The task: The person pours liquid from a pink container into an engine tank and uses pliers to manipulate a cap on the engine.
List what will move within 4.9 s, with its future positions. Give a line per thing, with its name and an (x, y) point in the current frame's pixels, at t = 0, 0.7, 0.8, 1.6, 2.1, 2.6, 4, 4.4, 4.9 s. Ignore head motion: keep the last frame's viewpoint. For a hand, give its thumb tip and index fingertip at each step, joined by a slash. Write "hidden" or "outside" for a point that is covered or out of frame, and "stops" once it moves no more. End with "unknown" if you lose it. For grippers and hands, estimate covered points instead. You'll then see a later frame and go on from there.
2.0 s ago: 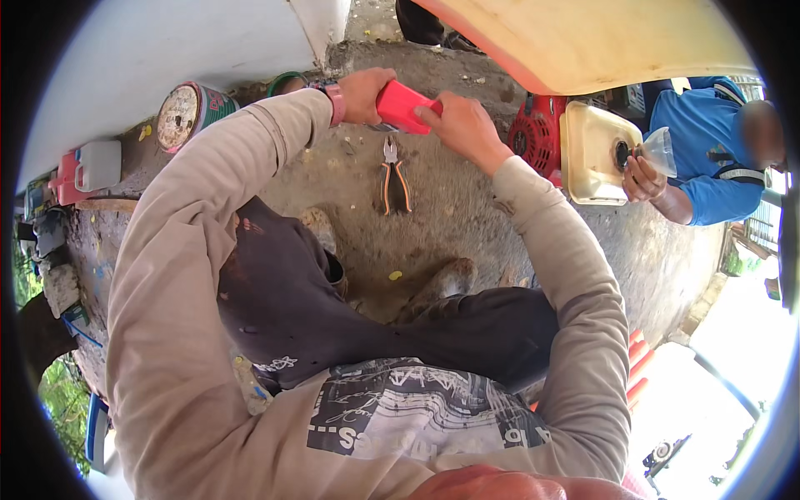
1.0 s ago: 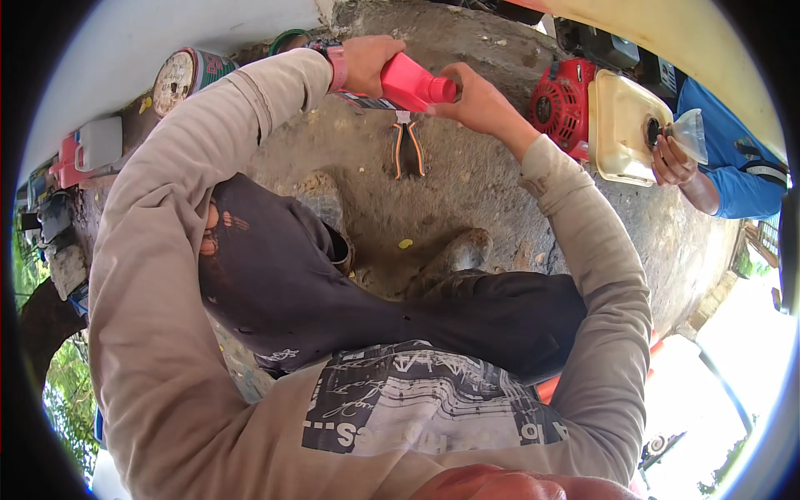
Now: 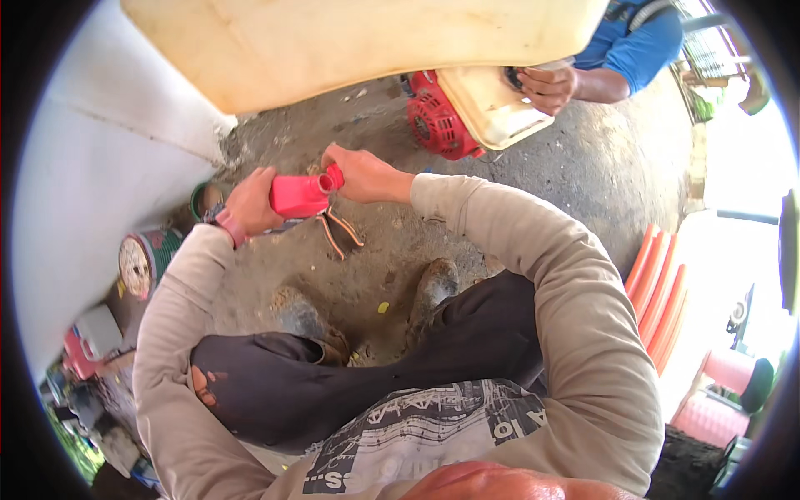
pink plastic oil bottle: (296, 196) (316, 182) (318, 182) (317, 184) (318, 183) (320, 183) (353, 156) stops
pink bottle cap: (335, 176) (360, 178) (360, 178) (355, 180) (354, 180) (354, 180) (497, 199) (482, 221) (480, 209)
pliers with black and orange handles: (334, 227) (334, 227) (334, 227) (334, 227) (334, 227) (334, 227) (334, 227) (334, 227) (306, 213)
left hand: (283, 208)/(279, 173) (289, 191)/(295, 159) (289, 189)/(297, 159) (292, 188)/(299, 157) (291, 187)/(299, 157) (291, 185)/(298, 155) (344, 185)/(328, 144) (360, 232)/(345, 205) (319, 242)/(311, 224)
right hand: (342, 181)/(334, 159) (366, 194)/(354, 167) (366, 194)/(354, 168) (360, 195)/(350, 167) (360, 195)/(348, 167) (360, 196)/(347, 167) (500, 226)/(485, 180) (486, 252)/(468, 202) (482, 237)/(465, 185)

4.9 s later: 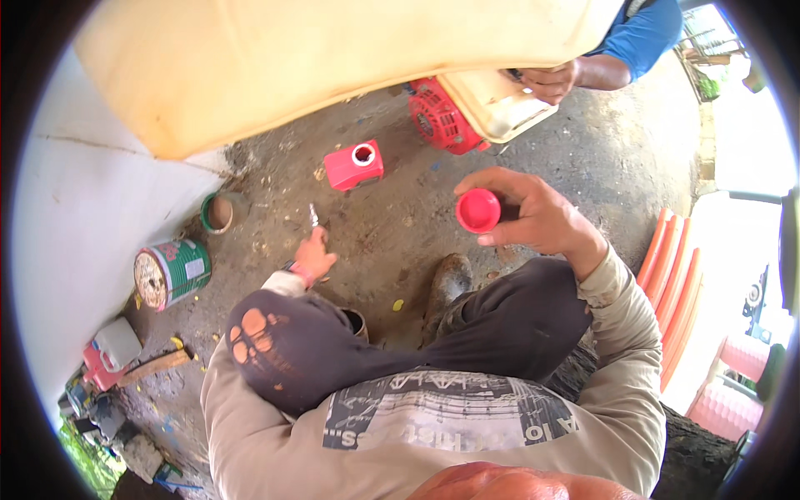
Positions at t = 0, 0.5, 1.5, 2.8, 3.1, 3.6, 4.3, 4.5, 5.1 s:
pink bottle cap: (478, 210) (548, 180) (536, 143) (524, 152) (515, 151) (511, 149) stops
pliers with black and orange handles: (315, 225) (346, 241) (480, 173) (468, 166) (470, 171) (474, 174) stops
left hand: (330, 252)/(321, 234) (314, 252)/(326, 253) (475, 203)/(463, 186) (451, 192)/(454, 160) (447, 196)/(456, 164) (458, 206)/(458, 177) (467, 202)/(466, 172) stops
right hand: (483, 238)/(461, 187) (539, 216)/(538, 150) (524, 170)/(534, 120) (523, 170)/(527, 125) (517, 166)/(517, 124) (512, 165)/(510, 123) stops

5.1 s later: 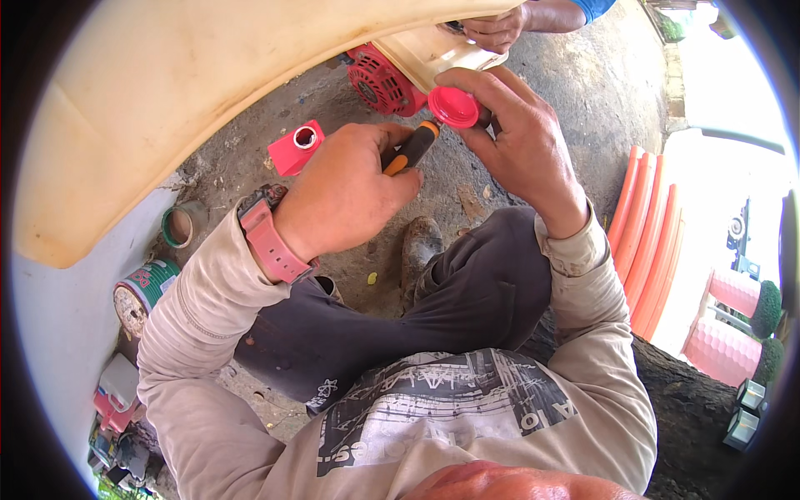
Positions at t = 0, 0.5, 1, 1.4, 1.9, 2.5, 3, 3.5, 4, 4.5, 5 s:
pink bottle cap: (452, 106) (454, 106) (456, 105) (457, 105) (456, 105) (458, 104) (458, 102) (457, 104) (485, 87) (463, 102) (471, 107)
pliers with black and orange handles: (414, 146) (413, 143) (412, 142) (413, 142) (414, 143) (412, 141) (406, 141) (405, 145) (375, 149) (398, 155) (417, 153)
left hand: (418, 171)/(417, 137) (416, 171)/(416, 137) (414, 169)/(417, 137) (413, 171)/(411, 146) (417, 171)/(419, 135) (414, 170)/(416, 135) (406, 170)/(402, 132) (402, 176)/(400, 138) (368, 179)/(366, 147) (382, 158)/(384, 141) (401, 151)/(408, 144)
right hand: (463, 117)/(448, 79) (467, 114)/(448, 77) (473, 114)/(450, 74) (470, 114)/(448, 75) (468, 115)/(449, 77) (466, 112)/(451, 76) (465, 113)/(451, 73) (465, 114)/(450, 75) (471, 115)/(477, 56) (461, 123)/(456, 72) (466, 124)/(465, 76)

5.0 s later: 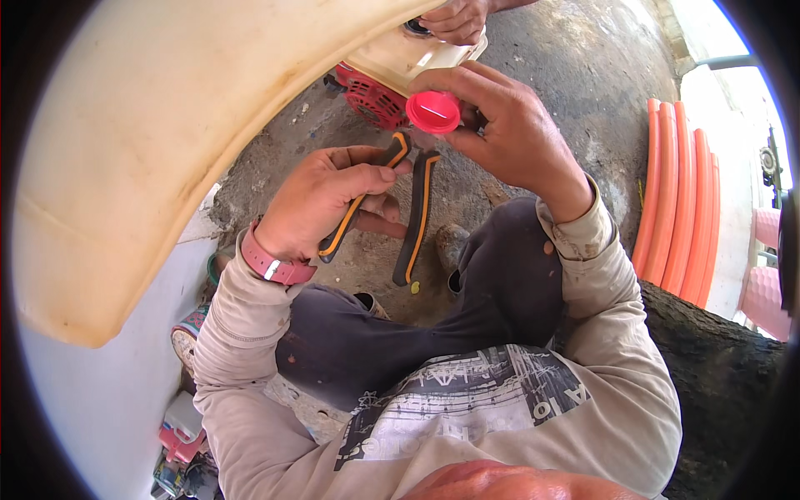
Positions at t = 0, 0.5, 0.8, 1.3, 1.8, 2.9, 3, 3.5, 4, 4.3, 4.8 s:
pink bottle cap: (432, 111) (419, 121) (418, 122) (407, 128) (456, 98) (449, 170) stops
pliers with black and orange handles: (408, 165) (407, 164) (407, 166) (404, 163) (398, 161) (400, 160) (401, 164) (419, 155) (433, 141) (437, 128) (452, 146)
left hand: (388, 167)/(401, 158) (388, 168)/(401, 158) (386, 173)/(397, 158) (383, 169)/(397, 157) (385, 177)/(391, 167) (386, 174)/(393, 167) (391, 173)/(395, 168) (411, 163)/(408, 157) (422, 144)/(427, 147) (419, 122)/(437, 144) (432, 128)/(467, 158)
right hand: (442, 126)/(422, 82) (449, 130)/(412, 91) (449, 129)/(411, 95) (448, 120)/(404, 101) (453, 121)/(449, 64) (448, 185)/(455, 154) (455, 184)/(460, 158) (523, 177)/(526, 158) (531, 174)/(534, 167) (529, 177)/(531, 172) (528, 177)/(528, 174)

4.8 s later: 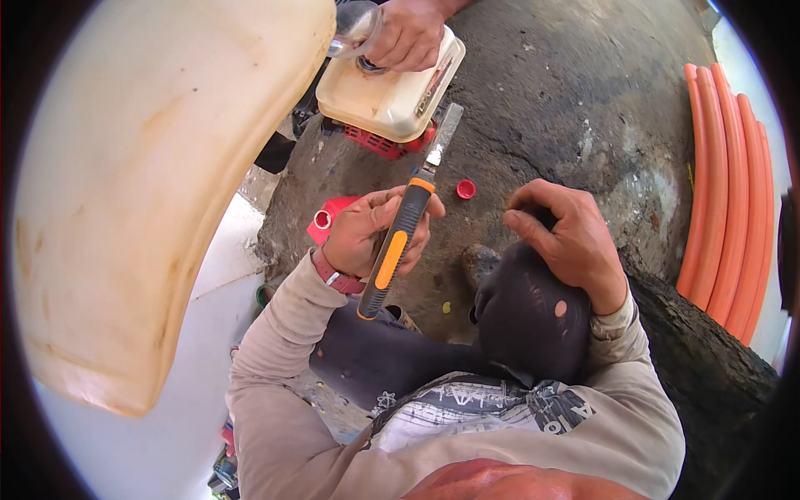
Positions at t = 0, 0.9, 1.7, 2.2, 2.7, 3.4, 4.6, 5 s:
pliers with black and orange handles: (416, 200) (423, 196) (409, 205) (441, 131) (479, 111) (473, 113) (449, 169) (449, 161)
left hand: (388, 188)/(438, 206) (417, 230)/(413, 185) (398, 227)/(394, 188) (433, 153)/(457, 156) (472, 124)/(484, 139) (457, 125)/(472, 141) (402, 181)/(428, 237) (407, 154)/(413, 217)
right hand: (512, 216)/(518, 207) (465, 222)/(463, 205) (488, 208)/(481, 185) (472, 141)/(461, 176) (499, 117)/(493, 156) (495, 125)/(492, 130) (486, 160)/(471, 203) (484, 149)/(485, 202)

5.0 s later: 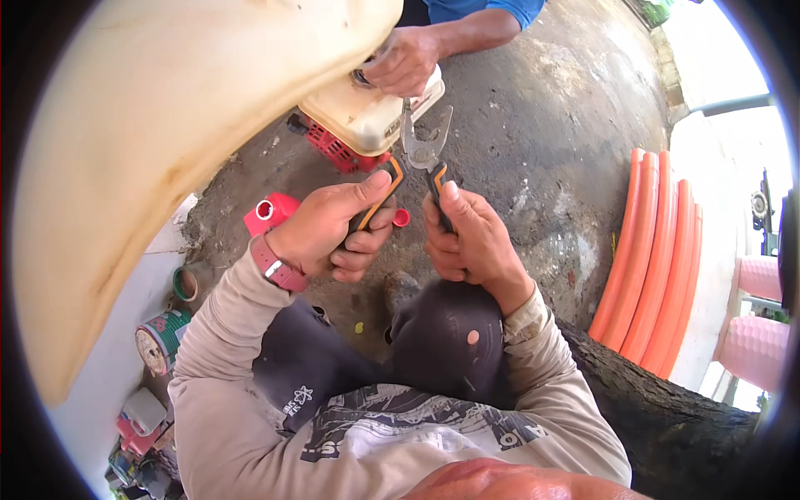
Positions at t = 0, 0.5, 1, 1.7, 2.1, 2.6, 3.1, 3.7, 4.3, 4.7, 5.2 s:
pliers with black and orange handles: (418, 176) (425, 175) (426, 153) (421, 167) (439, 151) (431, 151) (432, 157) (439, 137) (437, 201) (419, 198) (380, 217)
left hand: (385, 160)/(373, 217) (390, 161)/(381, 224) (396, 143)/(411, 199) (386, 149)/(388, 208) (410, 141)/(417, 195) (417, 156)/(423, 176) (421, 161)/(411, 175) (442, 149)/(442, 146) (439, 220)/(415, 190) (417, 221)/(394, 209) (368, 229)/(361, 221)
right hand: (449, 175)/(437, 221) (454, 175)/(439, 216) (453, 149)/(432, 189) (450, 168)/(439, 210) (462, 153)/(441, 189) (453, 167)/(440, 186) (460, 164)/(447, 194) (451, 160)/(434, 176) (436, 235)/(425, 203) (435, 201)/(440, 167) (404, 228)/(409, 197)

